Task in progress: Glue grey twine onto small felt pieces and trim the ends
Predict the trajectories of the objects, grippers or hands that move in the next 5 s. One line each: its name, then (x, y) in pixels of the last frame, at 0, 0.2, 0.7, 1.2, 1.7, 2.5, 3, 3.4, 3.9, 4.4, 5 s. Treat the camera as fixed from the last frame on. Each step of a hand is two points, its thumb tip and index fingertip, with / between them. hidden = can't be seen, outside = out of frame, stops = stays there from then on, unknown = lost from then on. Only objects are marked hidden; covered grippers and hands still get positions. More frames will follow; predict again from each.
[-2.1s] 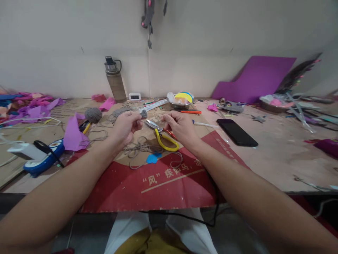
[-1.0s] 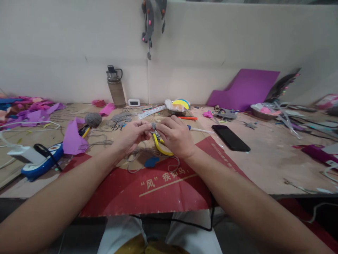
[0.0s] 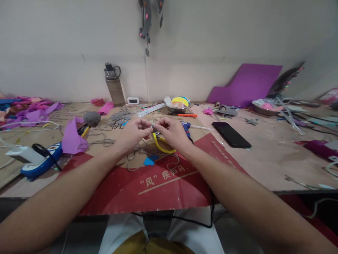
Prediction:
left hand: (156, 129)/(150, 127) (155, 129)/(150, 127) (153, 129)/(149, 126) (151, 128)/(147, 125) (151, 127)/(148, 126) (152, 125)/(151, 130) (152, 125)/(150, 131) (149, 122)/(150, 126) (152, 124)/(150, 129) stops
right hand: (154, 125)/(156, 128) (159, 122)/(161, 128) (157, 126)/(156, 129) (167, 121)/(166, 122) (157, 126)/(156, 127) (156, 128)/(159, 132) (156, 127)/(158, 132) (156, 128)/(157, 131) (157, 126)/(156, 128) (157, 130)/(154, 124) (155, 127)/(157, 130)

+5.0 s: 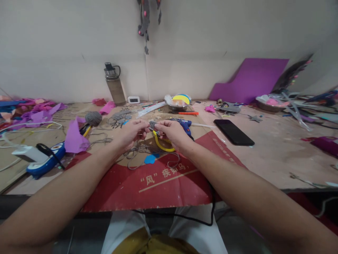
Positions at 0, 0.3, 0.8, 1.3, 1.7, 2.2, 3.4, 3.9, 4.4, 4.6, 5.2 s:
small grey felt star: (152, 124) (152, 125) (152, 125) (152, 125) (151, 125) (153, 122) (119, 106) (116, 117) (112, 116) (103, 113) (117, 119)
blue hot glue gun: (185, 125) (185, 125) (185, 125) (185, 125) (185, 125) (185, 125) (185, 125) (185, 125) (185, 126) (184, 125) (163, 108)
left hand: (151, 124)/(149, 127) (153, 128)/(151, 129) (152, 126)/(150, 130) (152, 127)/(149, 131) (150, 126)/(150, 126) (151, 127)/(150, 125) (120, 110)/(118, 111) (117, 119)/(115, 121) (112, 117)/(109, 118) (104, 113)/(102, 114) (116, 118)/(113, 119)
right hand: (155, 125)/(157, 128) (155, 126)/(156, 129) (158, 123)/(157, 125) (162, 121)/(163, 126) (155, 120)/(157, 128) (154, 122)/(157, 127) (158, 138)/(159, 136) (164, 125)/(164, 128) (182, 132)/(186, 134) (185, 127)/(187, 132) (155, 117)/(159, 111)

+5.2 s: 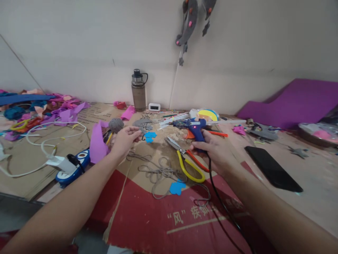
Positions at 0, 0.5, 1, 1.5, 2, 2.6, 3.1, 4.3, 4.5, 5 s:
small grey felt star: (143, 131) (151, 136) (154, 138) (154, 137) (153, 138) (153, 138) (153, 138) (152, 137) (140, 129) (126, 120)
blue hot glue gun: (195, 127) (184, 135) (181, 136) (180, 137) (181, 136) (181, 136) (181, 136) (189, 135) (199, 135) (203, 141)
left hand: (143, 131)/(139, 130) (151, 136)/(148, 135) (155, 139)/(151, 137) (155, 139)/(151, 139) (155, 139)/(150, 139) (155, 139)/(150, 139) (155, 139)/(150, 139) (150, 138)/(148, 138) (138, 129)/(135, 129) (126, 122)/(124, 122)
right hand: (192, 142)/(194, 133) (182, 146)/(181, 139) (180, 149)/(179, 138) (179, 149)/(177, 141) (179, 149)/(179, 143) (180, 149)/(179, 143) (180, 149)/(179, 143) (187, 145)/(186, 140) (195, 142)/(196, 141) (199, 139)/(197, 140)

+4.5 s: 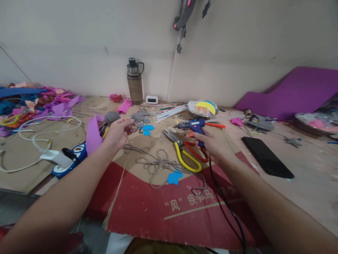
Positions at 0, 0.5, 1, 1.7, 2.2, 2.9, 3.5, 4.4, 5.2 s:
small grey felt star: (136, 121) (121, 112) (124, 115) (129, 110) (145, 115) (150, 119) (148, 118) (145, 115) (147, 115)
blue hot glue gun: (196, 126) (200, 133) stops
small grey felt star: hidden hidden hidden (147, 114) (155, 114) (162, 111) (160, 113) (160, 117) (163, 111)
left hand: (135, 122)/(132, 122) (122, 115)/(119, 115) (125, 116)/(122, 117) (132, 111)/(129, 112) (147, 115)/(142, 116) (150, 119)/(147, 120) (148, 119)/(144, 120) (145, 116)/(141, 116) (146, 117)/(142, 117)
right hand: (192, 134)/(193, 133) (196, 130)/(194, 131) (148, 121)/(148, 120) (143, 120)/(143, 114) (153, 117)/(153, 116) (158, 114)/(160, 118) (162, 108)/(162, 115) (159, 119)/(164, 116) (163, 114)/(167, 112)

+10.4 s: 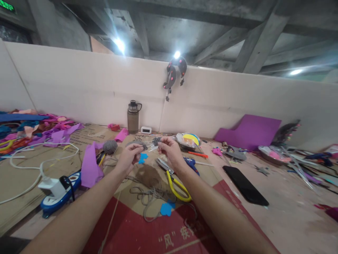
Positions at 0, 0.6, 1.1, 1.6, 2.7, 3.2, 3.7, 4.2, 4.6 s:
right hand: (158, 143)/(162, 142) (158, 143)/(162, 141) (158, 143)/(162, 142) (158, 143)/(162, 141) (158, 143)/(161, 142) (158, 143)/(161, 142) (158, 143)/(160, 142) (157, 144)/(158, 143) (160, 146)/(153, 142)

